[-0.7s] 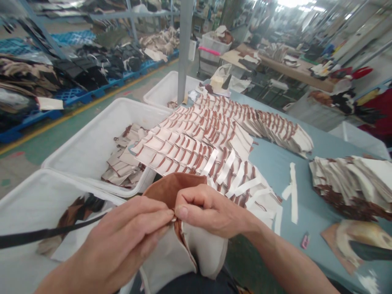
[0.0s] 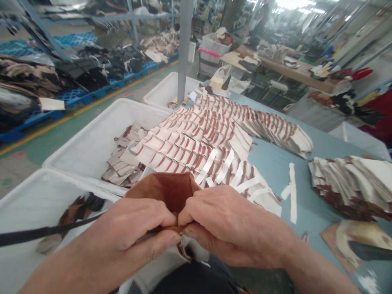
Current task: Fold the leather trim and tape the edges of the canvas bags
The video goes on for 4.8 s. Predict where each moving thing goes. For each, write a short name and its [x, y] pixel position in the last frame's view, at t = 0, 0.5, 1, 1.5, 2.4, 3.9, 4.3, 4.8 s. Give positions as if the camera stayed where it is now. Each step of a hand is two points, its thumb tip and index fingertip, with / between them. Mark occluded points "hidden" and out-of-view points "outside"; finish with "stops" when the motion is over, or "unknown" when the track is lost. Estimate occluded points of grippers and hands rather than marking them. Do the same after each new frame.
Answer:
cream canvas bag with brown leather trim: [171, 225] [169, 223] [166, 230] [196, 240] [196, 239] [194, 242] [190, 244] [193, 247]
left hand: [173, 222]/[168, 245] [175, 214]/[157, 233] [145, 214]/[131, 239] [161, 211]/[167, 207] [174, 210]/[179, 227] [177, 215]/[177, 229] [175, 218]/[170, 236] [174, 212]/[169, 229]
right hand: [183, 229]/[185, 236] [177, 216]/[185, 225] [185, 217]/[192, 206] [180, 229]/[198, 221] [187, 219]/[190, 217] [190, 211]/[185, 217] [189, 211]/[186, 222] [187, 212]/[190, 215]

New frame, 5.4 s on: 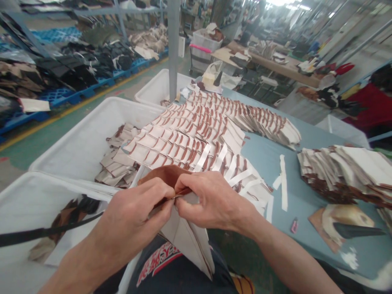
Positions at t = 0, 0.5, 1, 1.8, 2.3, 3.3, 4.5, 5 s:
cream canvas bag with brown leather trim: [182, 222] [188, 224] [202, 218] [184, 226] [182, 229] [187, 237] [183, 234] [176, 240]
left hand: [168, 196]/[170, 208] [171, 193]/[177, 198] [175, 203]/[186, 189] [174, 197]/[155, 224] [180, 205]/[168, 229] [165, 222]/[140, 245] [163, 197]/[164, 217] [159, 204]/[156, 229]
right hand: [182, 200]/[180, 200] [177, 199]/[185, 202] [190, 176]/[193, 199] [185, 199]/[190, 216] [182, 204]/[189, 215] [198, 181]/[202, 195] [169, 217]/[182, 201] [163, 216]/[177, 208]

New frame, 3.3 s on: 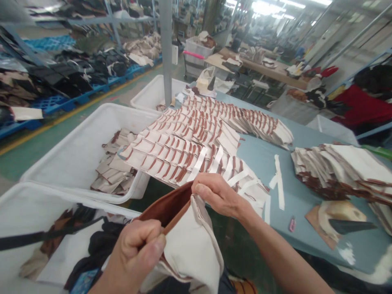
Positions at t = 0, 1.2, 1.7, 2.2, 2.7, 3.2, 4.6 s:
cream canvas bag with brown leather trim: [185, 241] [181, 237] [174, 243] [178, 251] [177, 249] [171, 242] [172, 237]
left hand: [163, 226]/[138, 251] [160, 202]/[162, 222] [156, 209]/[153, 233] [164, 211]/[151, 236] [156, 209]/[160, 223] [158, 204]/[170, 208] [165, 211]/[163, 229]
right hand: [194, 185]/[199, 199] [166, 221]/[179, 205] [160, 221]/[174, 212] [165, 217]/[177, 213] [174, 217]/[180, 216] [174, 209]/[174, 213] [172, 211]/[175, 225]

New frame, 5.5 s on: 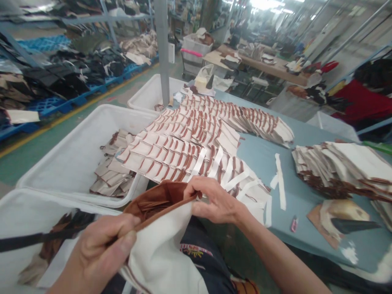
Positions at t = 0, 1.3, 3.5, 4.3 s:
cream canvas bag with brown leather trim: [162, 245] [162, 213] [166, 199] [172, 236]
white tape strip: [198, 163] [198, 163] [200, 171] [180, 203]
left hand: [133, 225]/[110, 255] [159, 195]/[164, 207] [155, 197]/[157, 210] [170, 232]/[160, 251]
right hand: [184, 210]/[188, 204] [178, 210]/[171, 206] [184, 148]/[190, 157] [170, 201]/[187, 203]

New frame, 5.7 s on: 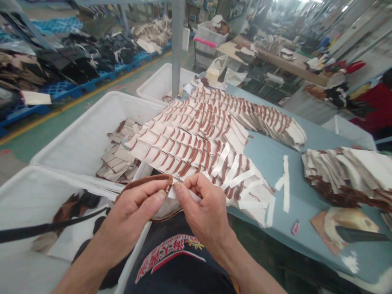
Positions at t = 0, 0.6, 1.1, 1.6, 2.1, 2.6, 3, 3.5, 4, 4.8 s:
cream canvas bag with brown leather trim: [162, 204] [162, 201] [162, 202] [161, 205] [160, 205] [149, 195] [137, 192] [162, 214] [169, 242] [177, 235]
white tape strip: [187, 193] [178, 196] [178, 200] [178, 199] [181, 201] [181, 196] [171, 191] [169, 217] [168, 252] [172, 247]
left hand: [168, 190]/[177, 185] [168, 191]/[172, 191] [169, 190]/[168, 192] [165, 188]/[166, 191] [160, 188]/[161, 189] [143, 183]/[136, 176] [130, 176]/[125, 168] [146, 190]/[145, 201] [154, 200]/[151, 223] [165, 200]/[164, 219]
right hand: [177, 183]/[183, 195] [177, 186]/[180, 196] [175, 186]/[178, 197] [180, 194]/[182, 196] [189, 200]/[190, 202] [207, 204]/[198, 205] [210, 204]/[208, 206] [204, 195]/[203, 193] [143, 234]/[162, 205] [178, 201]/[172, 194]

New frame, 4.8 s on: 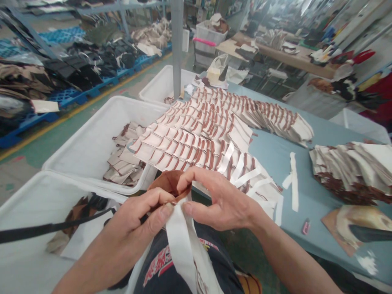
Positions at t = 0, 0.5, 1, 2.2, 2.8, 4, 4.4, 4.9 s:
cream canvas bag with brown leather trim: [187, 237] [159, 201] [166, 211] [164, 206] [165, 210] [180, 245] [177, 246] [176, 250]
white tape strip: [182, 249] [197, 237] [187, 231] [183, 217] [178, 212] [166, 239] [163, 246] [167, 250]
left hand: [173, 202]/[173, 221] [170, 200]/[177, 202] [171, 200]/[177, 205] [168, 194]/[178, 200] [167, 192]/[176, 200] [167, 209]/[161, 217] [167, 211]/[161, 221] [168, 213]/[165, 226]
right hand: [186, 204]/[180, 197] [176, 206]/[180, 206] [181, 206]/[184, 214] [182, 197]/[180, 205] [174, 191]/[177, 198] [165, 196]/[174, 205] [168, 202]/[168, 202] [169, 209]/[167, 211]

